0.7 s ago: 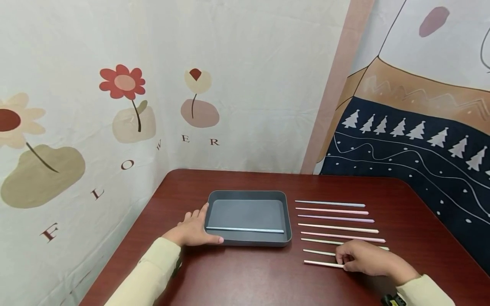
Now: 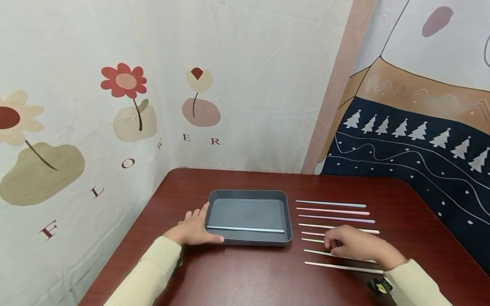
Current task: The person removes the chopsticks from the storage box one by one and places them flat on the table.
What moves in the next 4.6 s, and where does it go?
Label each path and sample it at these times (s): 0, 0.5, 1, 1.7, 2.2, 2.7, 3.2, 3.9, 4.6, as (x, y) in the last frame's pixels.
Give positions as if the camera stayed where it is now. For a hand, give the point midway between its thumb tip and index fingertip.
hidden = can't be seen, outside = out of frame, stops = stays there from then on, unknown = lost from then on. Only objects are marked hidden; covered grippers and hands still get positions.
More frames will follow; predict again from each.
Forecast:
light blue chopstick: (246, 229) (246, 229) (246, 229) (246, 229) (245, 228) (246, 224) (246, 216) (254, 206) (294, 218)
right hand: (323, 252) (282, 224) (250, 223) (236, 222) (234, 228) (236, 224) (236, 217) (247, 207) (285, 220)

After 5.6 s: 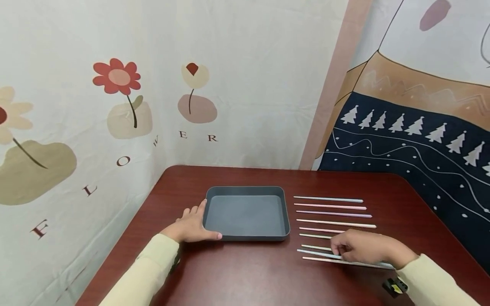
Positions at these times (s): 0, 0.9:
light blue chopstick: (345, 258) (349, 274)
right hand: (334, 259) (339, 273)

